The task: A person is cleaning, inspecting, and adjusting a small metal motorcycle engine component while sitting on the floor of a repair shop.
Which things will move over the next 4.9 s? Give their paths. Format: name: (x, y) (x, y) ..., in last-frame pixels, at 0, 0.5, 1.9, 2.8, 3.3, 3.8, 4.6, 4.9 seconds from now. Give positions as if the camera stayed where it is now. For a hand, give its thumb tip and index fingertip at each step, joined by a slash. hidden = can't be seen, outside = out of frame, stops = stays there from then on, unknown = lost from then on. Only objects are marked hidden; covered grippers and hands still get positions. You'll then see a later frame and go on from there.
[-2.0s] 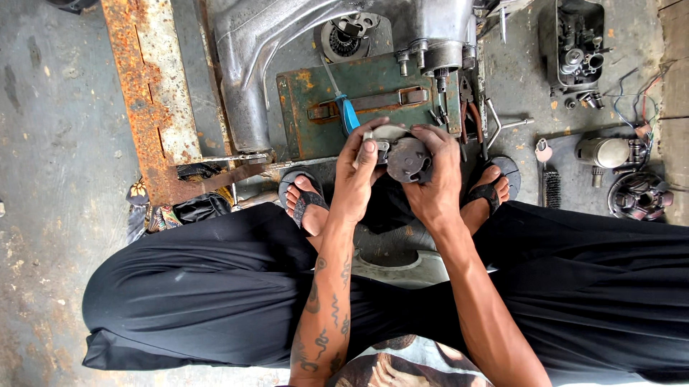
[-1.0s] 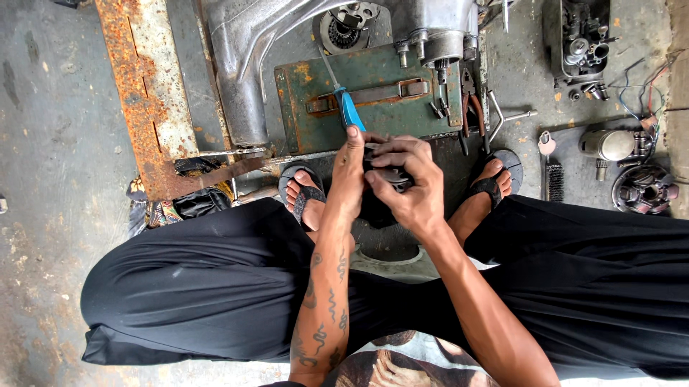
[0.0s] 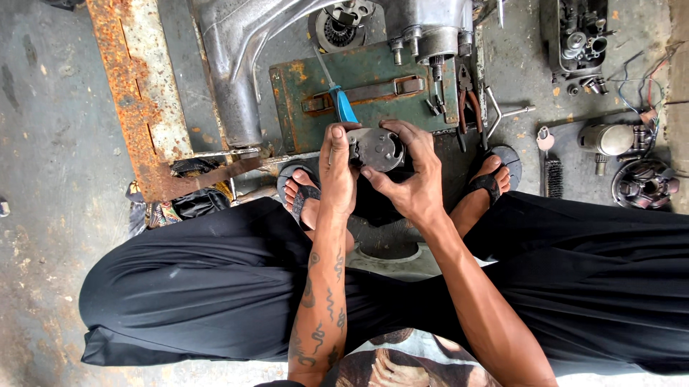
gray metal gear selector assembly: (376, 148) (375, 153) (368, 171) (374, 153) (391, 166) (395, 149) (410, 139) (411, 154)
left hand: (336, 127)/(355, 124) (354, 133)/(359, 126) (323, 151)/(352, 141) (303, 161)/(362, 109) (356, 153)/(389, 135) (347, 137)/(345, 141) (379, 151)/(378, 106) (400, 157)/(392, 115)
right hand: (361, 171)/(387, 126) (360, 181)/(396, 125) (356, 202)/(396, 128) (372, 186)/(386, 149) (433, 152)/(381, 148) (423, 154)/(397, 134) (413, 163)/(430, 121) (424, 165)/(428, 150)

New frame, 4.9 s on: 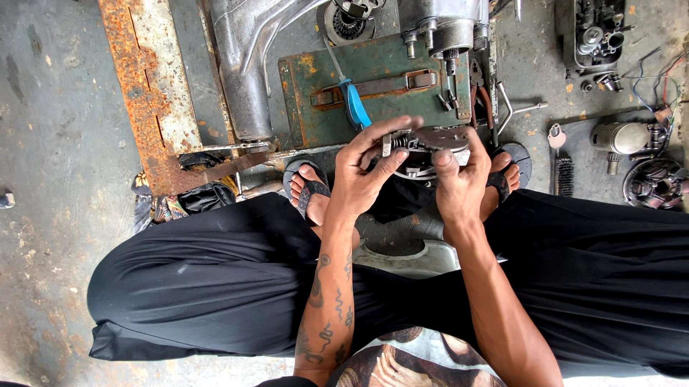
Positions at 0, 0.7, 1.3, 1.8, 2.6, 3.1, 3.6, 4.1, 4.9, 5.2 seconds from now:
gray metal gear selector assembly: (425, 148) (409, 153) (404, 159) (399, 159) (392, 166) (387, 162) (389, 161) (388, 157) (325, 138) (335, 145)
left hand: (415, 152)/(408, 108) (387, 140)/(398, 134) (371, 154)/(387, 145) (366, 164)/(377, 127) (363, 180)/(359, 118) (362, 179)/(368, 137) (363, 179)/(368, 137) (360, 176)/(366, 135) (296, 118)/(306, 108) (285, 131)/(310, 109)
right hand: (439, 160)/(441, 145) (442, 141)/(428, 165) (425, 176)/(428, 152) (412, 192)/(423, 150) (399, 204)/(421, 141) (397, 188)/(412, 164) (393, 190)/(412, 153) (380, 181)/(411, 140) (379, 135)/(384, 121) (349, 122)/(368, 102)

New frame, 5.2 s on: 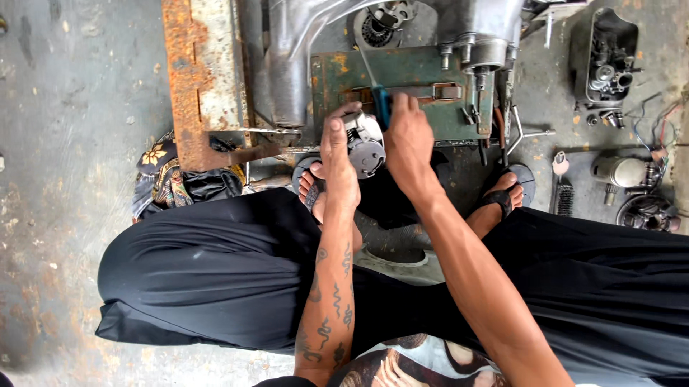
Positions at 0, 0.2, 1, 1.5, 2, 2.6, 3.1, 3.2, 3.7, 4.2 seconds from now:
gray metal gear selector assembly: (365, 143) (354, 141) (376, 137) (375, 127) (375, 91) (388, 99) (385, 108) stops
blue-handled screwdriver: (379, 97) (395, 118) (443, 176) (469, 170) (454, 166) (463, 166) (481, 173) (487, 173) (457, 189) (484, 181)
black cloth rag: (390, 198) (390, 198) (390, 198) (390, 198) (390, 198) (390, 198) (390, 198) (423, 184) (440, 174) (425, 188)
left hand: (328, 121)/(352, 104) (316, 123)/(343, 102) (367, 122)/(375, 104) (409, 119)/(385, 114) (401, 85)/(364, 79) (411, 112)/(373, 76) (424, 154)/(427, 146) (438, 193)/(426, 166) (414, 158)/(417, 153) (422, 169)/(423, 170)
right hand: (379, 123)/(400, 106) (401, 134)/(409, 131) (432, 196)/(429, 181) (451, 182)/(454, 172) (437, 176)/(439, 167) (444, 173)/(443, 167) (462, 177)/(462, 173) (467, 182)/(468, 178) (444, 187)/(442, 196) (462, 185)/(463, 185)

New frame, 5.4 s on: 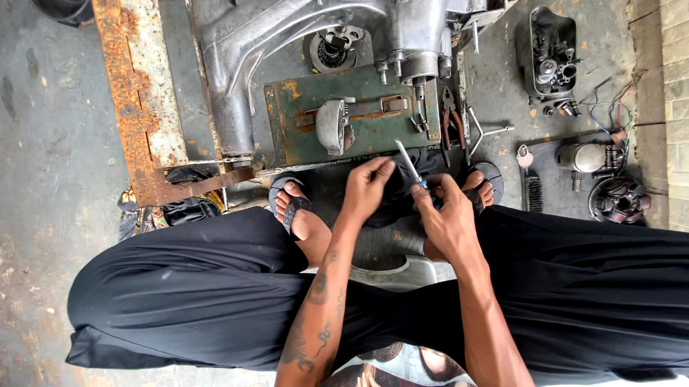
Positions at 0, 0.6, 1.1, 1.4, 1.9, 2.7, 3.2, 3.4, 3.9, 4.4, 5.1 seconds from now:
gray metal gear selector assembly: (334, 126) (334, 126) (334, 126) (334, 126) (334, 126) (334, 126) (334, 126) (334, 126) (335, 115) (322, 133) (340, 159)
blue-handled screwdriver: (422, 186) (411, 190) (416, 187) (412, 190) (399, 178) (413, 167) (393, 198) (388, 201) (408, 177) (411, 181) (400, 195)
black cloth rag: (401, 186) (385, 180) (380, 182) (386, 183) (371, 192) stops
left hand: (394, 165)/(395, 163) (377, 155)/(379, 152) (361, 149)/(367, 153) (376, 153)/(378, 156) (383, 153)/(397, 140) (367, 161)/(378, 155) (362, 188)/(373, 188) (375, 195)/(385, 195) (351, 118)/(314, 91) (314, 121)/(306, 97) (316, 142)/(336, 124)
right hand: (417, 186)/(425, 183) (402, 196)/(417, 187) (407, 191)/(422, 182) (406, 196)/(421, 188) (390, 186)/(399, 168) (415, 188)/(419, 157) (400, 210)/(393, 186) (390, 209)/(384, 187) (402, 184)/(404, 182) (412, 196)/(411, 180) (405, 208)/(408, 190)

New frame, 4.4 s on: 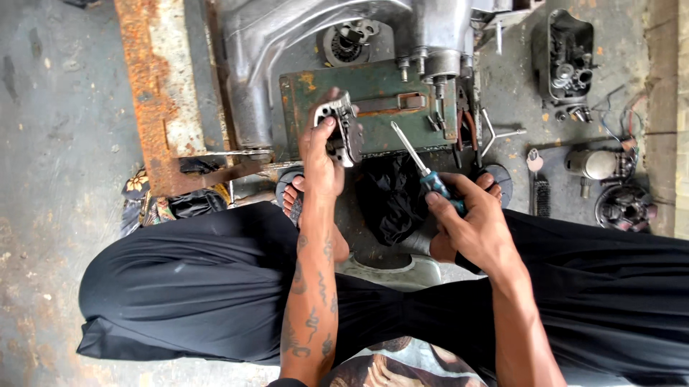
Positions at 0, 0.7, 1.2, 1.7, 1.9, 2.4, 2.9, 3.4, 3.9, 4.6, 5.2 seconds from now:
gray metal gear selector assembly: (338, 128) (353, 154) (358, 155) (363, 160) (365, 161) (357, 158) (349, 156) (393, 177) (393, 181) (390, 176) (347, 152)
blue-handled screwdriver: (432, 181) (421, 194) (424, 194) (430, 200) (433, 194) (434, 176) (423, 177) (428, 136) (446, 132) (433, 132) (420, 183)
left hand: (335, 115)/(327, 91) (337, 137)/(355, 119) (348, 138)/(363, 125) (375, 145)/(375, 132) (380, 147)/(379, 137) (351, 137)/(363, 130) (338, 134)/(356, 126) (381, 149)/(403, 141) (374, 149)/(408, 148) (369, 144)/(402, 143) (317, 126)/(349, 118)
right hand: (432, 196)/(430, 180) (427, 208)/(429, 190) (432, 205)/(430, 187) (432, 211)/(430, 201) (436, 205)/(440, 180) (473, 168)/(468, 161) (444, 198)/(456, 175) (411, 171)/(444, 150) (430, 161)/(446, 151) (411, 170)/(437, 150) (419, 198)/(427, 174)

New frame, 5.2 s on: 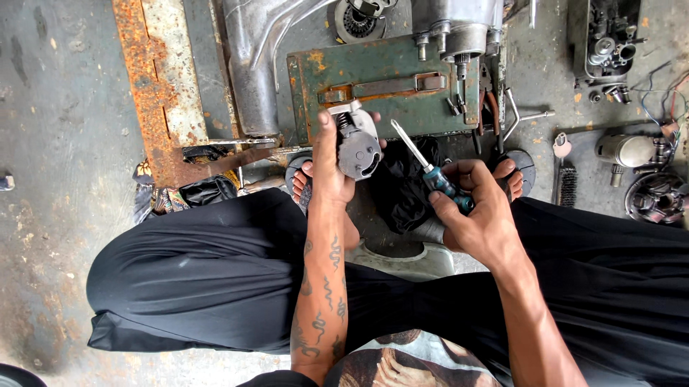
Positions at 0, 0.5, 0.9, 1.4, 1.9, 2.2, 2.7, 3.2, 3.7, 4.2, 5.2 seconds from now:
gray metal gear selector assembly: (356, 141) (358, 147) (353, 141) (352, 142) (358, 143) (366, 147) (366, 144) (365, 139) (383, 153) (378, 147) (375, 146)
blue-handled screwdriver: (434, 176) (415, 188) (408, 191) (406, 194) (407, 196) (410, 199) (410, 198) (408, 192) (422, 199) (415, 191) (423, 179)
left hand: (324, 113)/(359, 104) (354, 121)/(365, 114) (351, 117)/(358, 117) (356, 120)/(360, 120) (372, 122)/(377, 125) (389, 134)/(391, 135) (374, 122)/(382, 128) (383, 123)/(387, 129) (391, 129)/(400, 135) (383, 120)/(390, 126) (370, 119)/(379, 124)
right hand: (432, 193)/(443, 166) (416, 199)/(417, 176) (411, 203)/(411, 182) (413, 202)/(401, 193) (413, 199)/(402, 193) (405, 213)/(418, 193) (416, 194)/(397, 190) (405, 200)/(406, 181) (423, 211)/(413, 183) (419, 192)/(409, 182) (432, 198)/(431, 180)

